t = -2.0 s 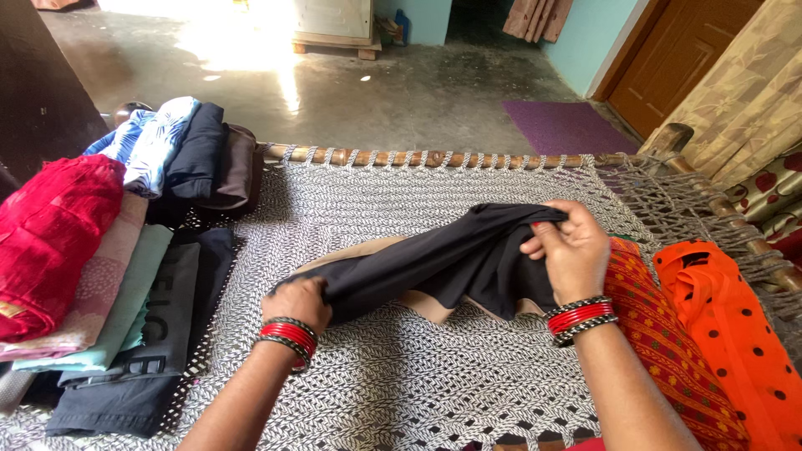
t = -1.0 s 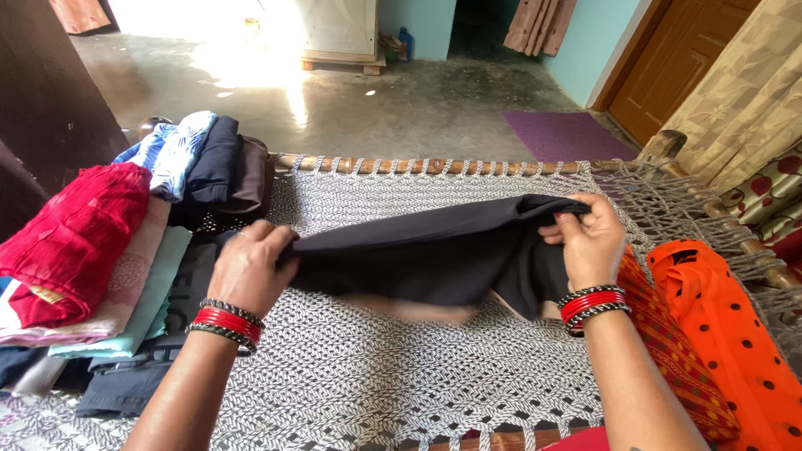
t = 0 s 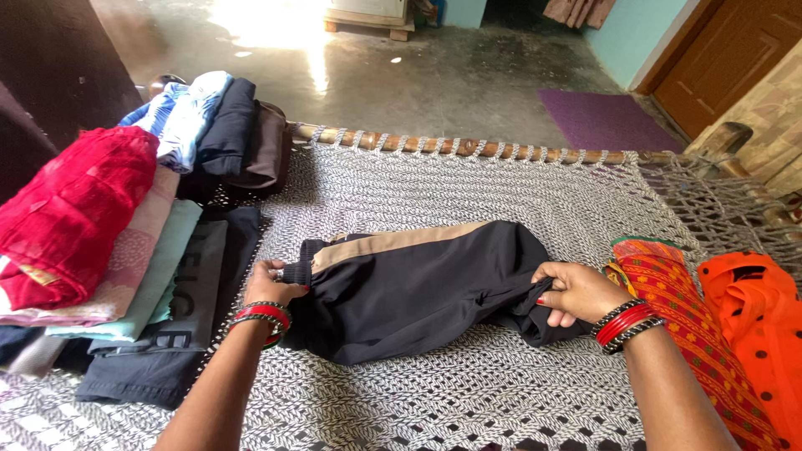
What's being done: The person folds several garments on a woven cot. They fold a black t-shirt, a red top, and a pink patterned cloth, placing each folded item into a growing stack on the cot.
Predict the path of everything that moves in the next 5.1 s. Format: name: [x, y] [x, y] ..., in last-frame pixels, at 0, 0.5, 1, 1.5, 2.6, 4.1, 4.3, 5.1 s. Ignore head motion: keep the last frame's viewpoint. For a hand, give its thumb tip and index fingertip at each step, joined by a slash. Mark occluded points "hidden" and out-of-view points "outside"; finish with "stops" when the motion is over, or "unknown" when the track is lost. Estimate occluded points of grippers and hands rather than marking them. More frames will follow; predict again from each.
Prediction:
black pants with tan stripes: [417, 288] [423, 287] [434, 288] [430, 251] [397, 266] [427, 342] [405, 354] [423, 362]
left hand: [308, 290]/[277, 266] [316, 277]/[296, 253] [333, 279]/[309, 273] [260, 214]/[276, 218] [260, 254]/[220, 207] [329, 235]/[311, 157] [394, 258]/[382, 187] [419, 282]/[403, 183]
right hand: [543, 299]/[535, 289] [540, 300]/[534, 292] [537, 302]/[530, 292] [599, 243]/[599, 222] [542, 271]/[541, 245] [586, 231]/[580, 224] [442, 283]/[434, 277] [441, 266]/[454, 223]

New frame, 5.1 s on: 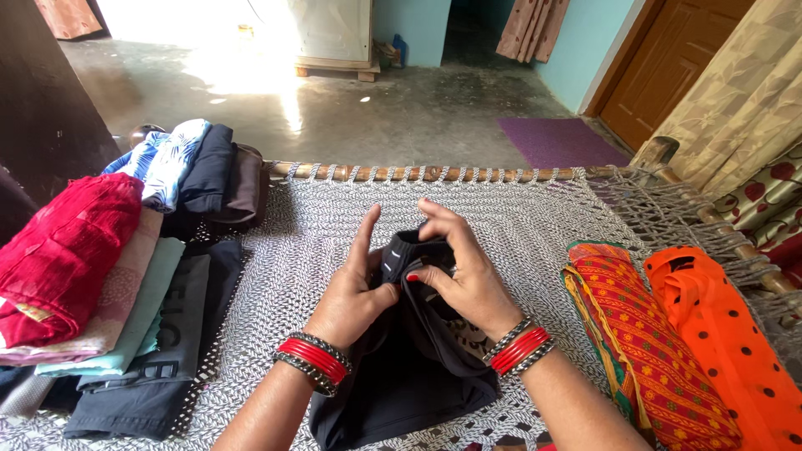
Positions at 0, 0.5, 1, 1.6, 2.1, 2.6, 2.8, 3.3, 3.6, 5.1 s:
black pants with tan stripes: [401, 363] [402, 370] [413, 314] [468, 269] [488, 278] [486, 271] [491, 270] [459, 268] [441, 280] [436, 295]
left hand: [392, 292]/[371, 205] [396, 296]/[373, 203] [325, 286]/[332, 260] [280, 284]/[274, 279] [433, 326]/[411, 289] [377, 295]/[373, 270] [344, 303]/[339, 288] [259, 242]/[266, 235] [266, 229]/[279, 216] [291, 258]/[286, 242]
right hand: [409, 274]/[417, 236] [409, 285]/[412, 249] [457, 229]/[474, 211] [627, 177]/[677, 171] [601, 186]/[641, 185] [591, 194]/[637, 186] [620, 194]/[676, 189] [638, 190]/[677, 178] [576, 211]/[590, 189] [555, 241]/[570, 228]

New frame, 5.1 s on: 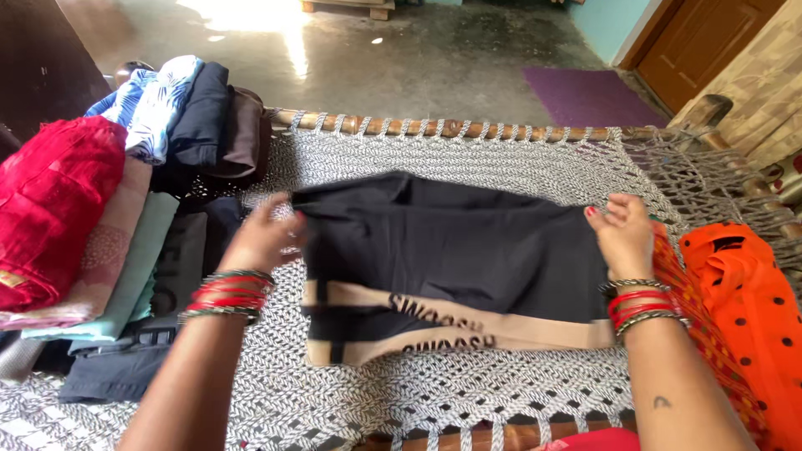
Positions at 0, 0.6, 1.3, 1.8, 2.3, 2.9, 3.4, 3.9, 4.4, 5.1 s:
black pants with tan stripes: [451, 266] [449, 263] [447, 268] [445, 264] [446, 264] [434, 264] [431, 266] [435, 262] [431, 262] [449, 246]
left hand: [294, 221]/[289, 203] [314, 276]/[318, 266] [310, 298]/[314, 286] [354, 354]/[326, 287] [326, 312]/[315, 269] [304, 302]/[310, 277] [309, 298]/[315, 282] [312, 291]/[310, 287] [305, 304]/[312, 291] [306, 307]/[316, 293]
right hand: [588, 211]/[607, 196] [390, 352]/[382, 345] [357, 360]/[328, 336] [387, 329]/[396, 330] [463, 345]/[465, 330] [543, 308]/[537, 297] [532, 340]/[546, 305] [525, 318]/[527, 296] [561, 267]/[556, 254] [588, 157]/[563, 141]

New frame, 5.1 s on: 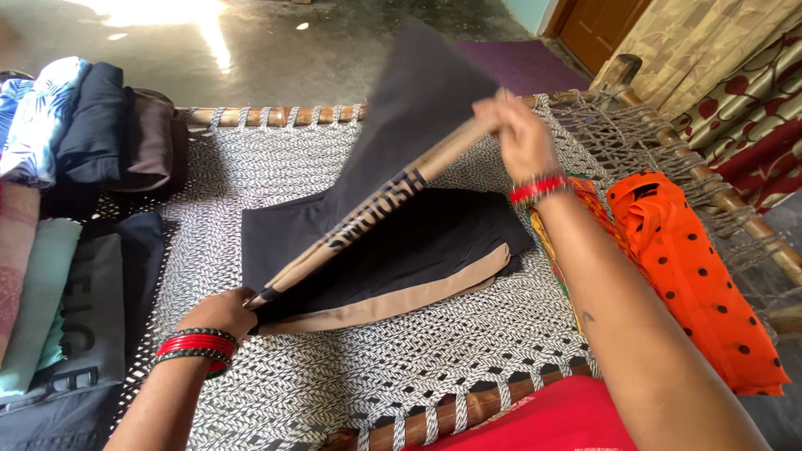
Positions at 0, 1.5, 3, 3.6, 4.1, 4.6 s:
black pants with tan stripes: [388, 232] [381, 258] [406, 259] [407, 257] [405, 251] [403, 250]
left hand: [247, 318]/[257, 301] [283, 323]/[248, 304] [323, 318]/[299, 279] [330, 328]/[301, 312] [356, 359]/[316, 327] [352, 344]/[327, 355]
right hand: [510, 127]/[484, 114] [435, 274]/[425, 247] [325, 257]/[339, 246] [281, 297]/[312, 252] [312, 274]/[317, 250] [307, 267]/[310, 249]

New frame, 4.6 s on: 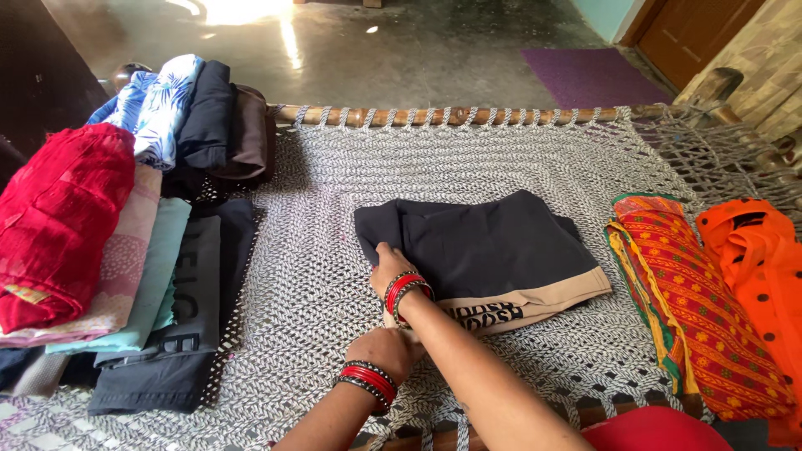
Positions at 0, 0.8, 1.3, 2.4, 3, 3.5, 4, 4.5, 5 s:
black pants with tan stripes: [476, 261] [503, 256] [504, 257] [498, 263] [473, 271] [487, 257] [487, 272] [492, 264] [487, 279]
left hand: [421, 348]/[394, 355] [424, 347]/[404, 308] [465, 387]/[476, 317] [427, 241]/[407, 243] [409, 250]/[396, 239] [448, 269]/[453, 251] [425, 243]/[430, 234] [431, 225]/[416, 225] [433, 273]/[420, 240]
right hand: [379, 267]/[382, 250] [458, 256]/[467, 247] [453, 297]/[460, 260] [459, 340]/[456, 289] [501, 293]/[486, 276] [468, 327]/[470, 281] [492, 311]/[498, 279] [465, 318]/[476, 276] [514, 290]/[526, 263]

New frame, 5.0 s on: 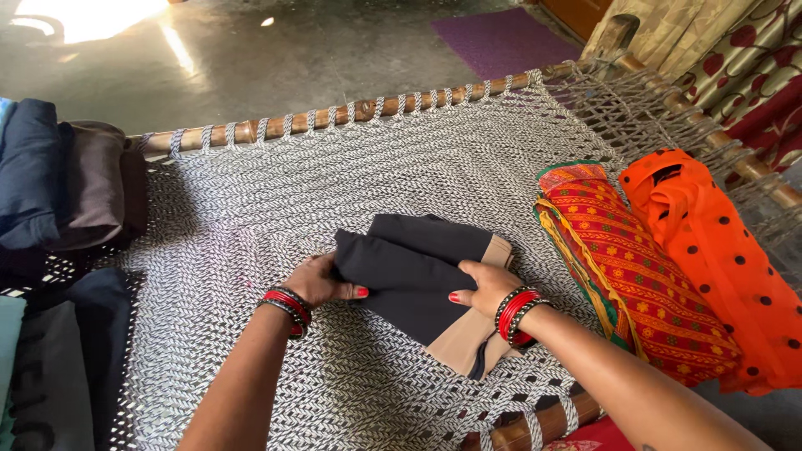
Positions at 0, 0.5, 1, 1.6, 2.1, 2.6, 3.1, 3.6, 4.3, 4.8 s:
black pants with tan stripes: [424, 288] [415, 291] [393, 332] [397, 332] [400, 329] [409, 308] [414, 291] [418, 282] [436, 274] [427, 277]
left hand: [362, 297]/[345, 257] [357, 280]/[330, 247] [321, 379]/[351, 353] [297, 343]/[318, 315] [340, 390]/[343, 332] [315, 357]/[326, 319] [362, 354]/[373, 300] [350, 347]/[367, 295] [426, 315]/[431, 267] [430, 310]/[409, 241]
right hand: [453, 296]/[462, 261] [435, 294]/[431, 271] [433, 340]/[443, 338] [432, 385]/[421, 343] outside/[402, 372] [428, 370]/[419, 339] [446, 299]/[436, 277] [424, 332]/[404, 304] [463, 259]/[461, 239] [426, 302]/[446, 246]

